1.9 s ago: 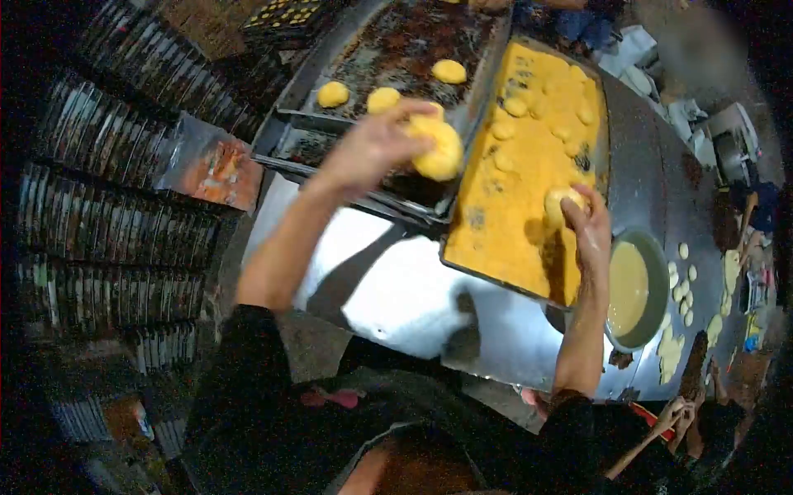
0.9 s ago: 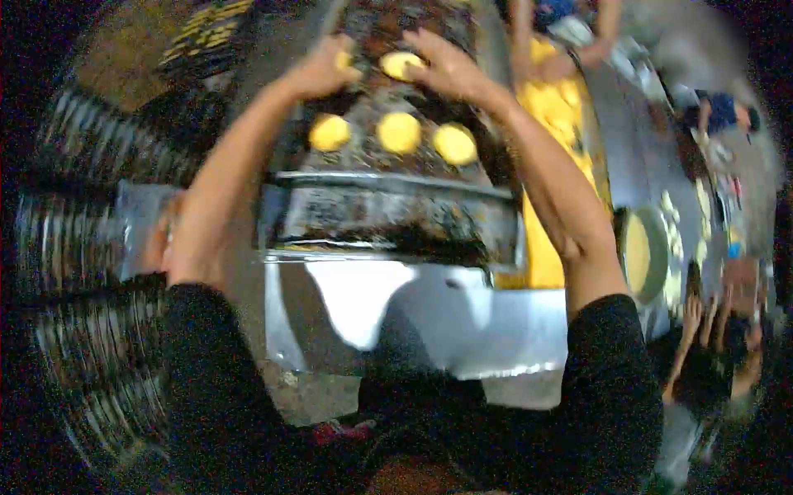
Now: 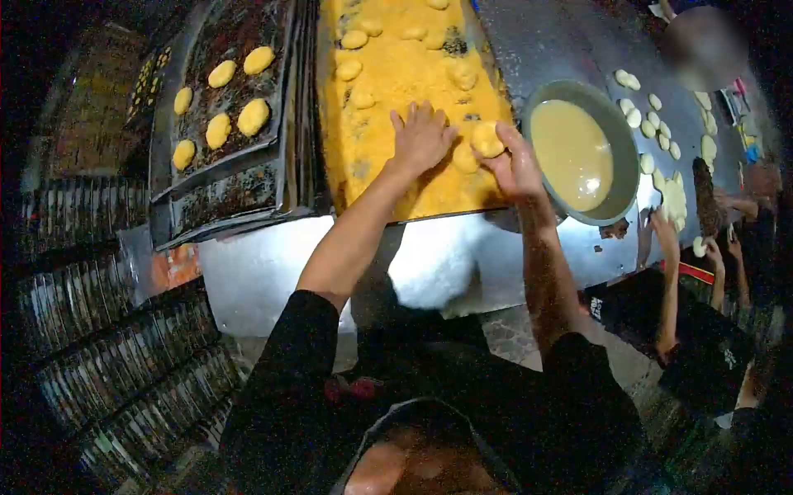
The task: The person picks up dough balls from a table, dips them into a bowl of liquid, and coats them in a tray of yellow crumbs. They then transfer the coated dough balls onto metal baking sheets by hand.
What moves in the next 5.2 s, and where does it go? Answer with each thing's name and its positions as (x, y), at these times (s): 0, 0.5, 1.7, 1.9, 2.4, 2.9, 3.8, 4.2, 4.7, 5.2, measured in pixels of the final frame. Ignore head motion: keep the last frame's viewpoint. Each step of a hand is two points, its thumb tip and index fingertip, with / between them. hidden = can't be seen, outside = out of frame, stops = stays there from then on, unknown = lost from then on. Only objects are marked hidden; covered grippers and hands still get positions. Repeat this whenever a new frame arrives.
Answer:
crumb-coated dough ball: (466, 157) (447, 162) (144, 127) (201, 45) (226, 44) stops
crumb-coated dough ball: (488, 139) (487, 142) (249, 24) (224, 34) (259, 23) (265, 21) stops
left hand: (451, 133)/(440, 121) (450, 160)/(432, 141) (141, 128)/(143, 117) (201, 40)/(199, 42) (230, 50)/(224, 39) (196, 85)/(196, 60) (367, 115)/(360, 103) (375, 113)/(360, 94) (384, 161)/(378, 139) (390, 172)/(376, 155)
right hand: (502, 124)/(489, 116) (486, 146)/(492, 123) (233, 39)/(254, 19) (214, 53)/(227, 31) (246, 48)/(266, 20) (219, 84)/(220, 57) (410, 156)/(397, 141) (439, 107)/(450, 98) (427, 133)/(430, 109) (356, 64)/(366, 52)

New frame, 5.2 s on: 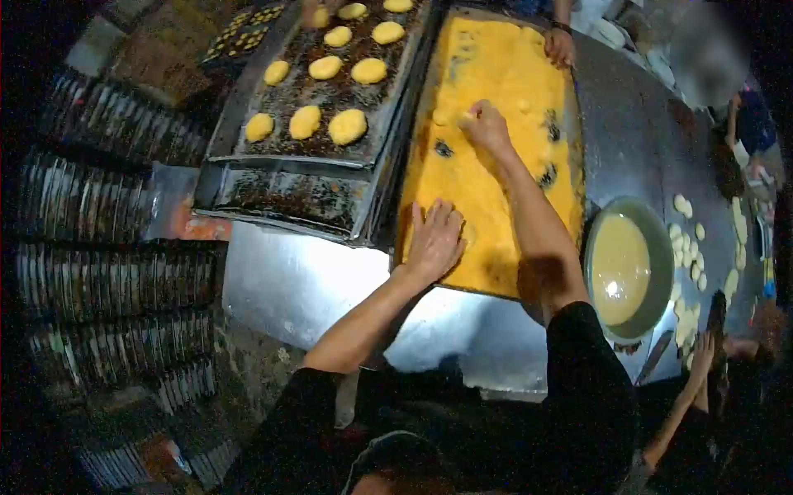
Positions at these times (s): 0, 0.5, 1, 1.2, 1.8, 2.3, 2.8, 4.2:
crumb-coated dough ball: hidden (434, 256) (404, 282) (415, 291) (416, 310) (331, 295) (250, 171) (244, 170)
crumb-coated dough ball: hidden hidden hidden hidden (527, 153) (525, 197) (283, 177) (292, 178)
crumb-coated dough ball: hidden hidden hidden hidden (518, 206) hidden hidden (532, 223)
crumb-coated dough ball: (468, 120) (466, 191) (466, 192) (466, 192) (466, 192) (466, 192) hidden (469, 197)
crumb-coated dough ball: (444, 115) (444, 115) (462, 108) (472, 132) (462, 164) stops
left hand: (461, 238)/(455, 217) (438, 256)/(431, 236) (410, 282)/(405, 258) (419, 293)/(415, 268) (417, 309)/(413, 286) (338, 297)/(334, 259) (251, 170)/(254, 152) (475, 197)/(468, 182)
right hand: (463, 118)/(474, 109) (469, 183)/(463, 171) (480, 96)/(462, 93) (471, 140)/(474, 125) (525, 146)/(530, 147) (518, 191)/(533, 179) (284, 193)/(271, 169) (529, 222)/(543, 202)

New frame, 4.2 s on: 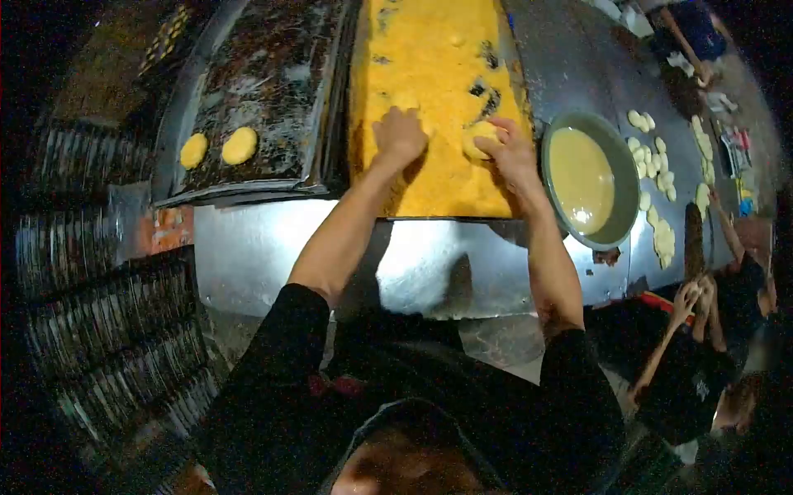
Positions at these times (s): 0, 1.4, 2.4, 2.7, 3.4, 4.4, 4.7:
crumb-coated dough ball: (481, 140) (258, 148) (276, 137) (295, 141) stops
crumb-coated dough ball: (415, 130) (195, 103) (205, 100) stops
crumb-coated dough ball: (404, 100) hidden hidden hidden (419, 96) (246, 87) (249, 86)
left hand: (420, 127)/(412, 116) (192, 155)/(193, 147) (232, 157)/(241, 134) (229, 168)/(237, 138) (300, 155)/(310, 123) (159, 203)/(154, 176) (271, 267)/(280, 247)
right hand: (478, 140)/(489, 121) (191, 110)/(187, 93) (280, 149)/(273, 133) (283, 140)/(290, 136) (436, 84)/(427, 76) (230, 104)/(231, 81) (419, 207)/(423, 206)

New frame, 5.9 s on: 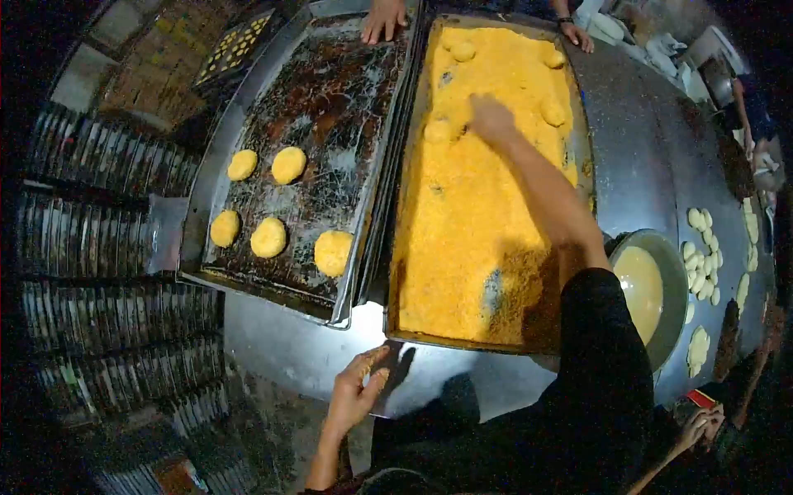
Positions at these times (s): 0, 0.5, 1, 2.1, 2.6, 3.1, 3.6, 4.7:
white dough ball: hidden hidden hidden (696, 335) (682, 299) (683, 299) hidden (679, 302)
bunch of white dough balls: hidden hidden hidden (693, 270) (693, 270) (695, 275) (722, 308) hidden
left hand: (385, 373)/(384, 354) (399, 372)/(396, 351) (427, 383)/(426, 361) (505, 403)/(512, 388) (722, 315)/(720, 305) (699, 269)/(697, 251) (731, 305)/(728, 290) (718, 283)/(714, 272)
right hand: (466, 121)/(471, 103) (477, 98)/(476, 72) (470, 144)/(476, 135) (687, 342)/(690, 336) (684, 301)/(688, 300) (711, 286)/(707, 275) (730, 322)/(732, 298) (677, 310)/(685, 298)

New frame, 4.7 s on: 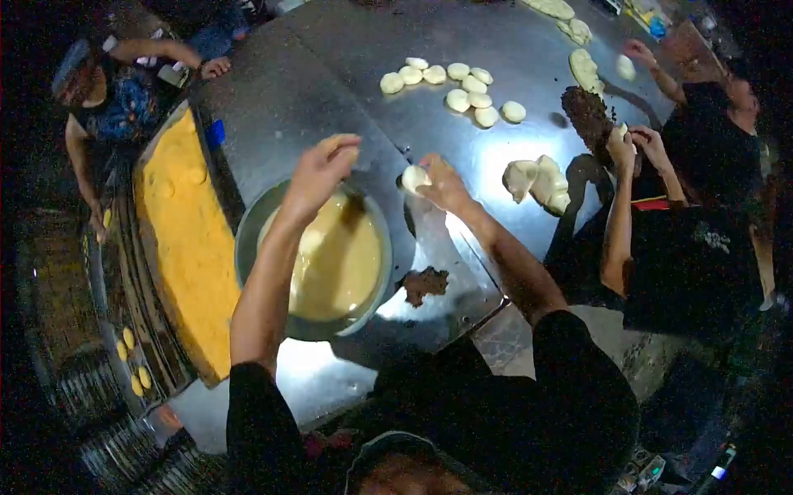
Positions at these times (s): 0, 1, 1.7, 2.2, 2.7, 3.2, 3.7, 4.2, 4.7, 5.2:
bunch of white dough balls: (481, 106) (488, 105) (322, 241) hidden hidden hidden hidden hidden hidden hidden
bunch of white dough balls: (434, 74) (434, 74) (434, 74) (434, 74) (434, 74) (420, 82) (320, 223) hidden hidden hidden
left hand: (349, 150)/(354, 139) (483, 100)/(476, 95) (284, 247)/(293, 229) (272, 228)/(266, 211) (381, 74)/(366, 66) (414, 77)/(407, 68) (303, 237)/(291, 214) (314, 273)/(300, 230) (294, 259)/(285, 243) (290, 244)/(309, 244)
right hand: (420, 189)/(426, 167) (487, 97)/(485, 88) (328, 254)/(311, 204) (382, 152)/(385, 116) (456, 50)/(474, 41) (421, 71)/(427, 70) (327, 221)/(327, 191) (331, 258)/(312, 218) (302, 233)/(292, 211) (304, 247)/(319, 226)

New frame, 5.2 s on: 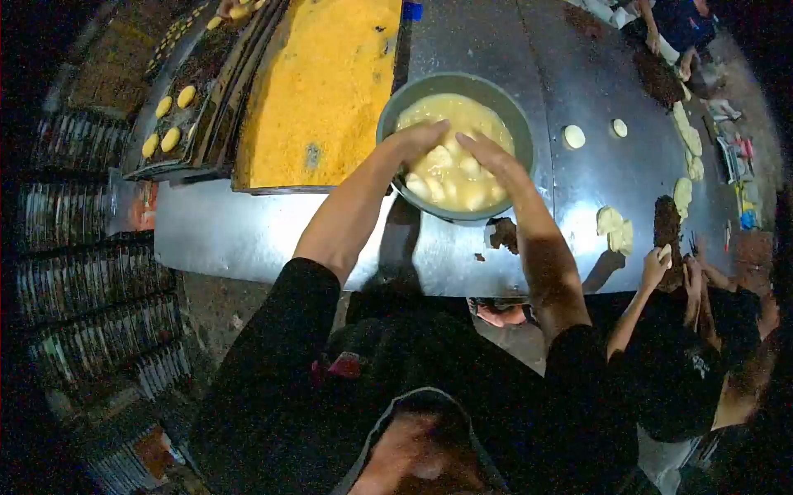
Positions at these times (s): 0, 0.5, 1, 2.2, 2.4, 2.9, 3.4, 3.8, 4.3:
handful of wet dough balls: (451, 158) (471, 140) (493, 161) (341, 32) stops
handful of wet dough balls: hidden hidden hidden hidden (445, 164) (458, 134) (443, 132) (387, 86) (328, 46)
left hand: (450, 122)/(456, 137) (462, 97)/(465, 99) (470, 121)/(472, 115) (449, 148)/(448, 149) (451, 140)/(448, 152) (450, 118)/(455, 117) (421, 112)/(422, 105) (320, 11)/(321, 10) (453, 148)/(452, 143)
right hand: (460, 134)/(468, 133) (470, 104)/(454, 107) (480, 126)/(479, 127) (459, 138)/(460, 142) (453, 141)/(446, 153) (451, 125)/(444, 122) (425, 123)/(443, 111) (359, 2)/outside (456, 138)/(462, 137)

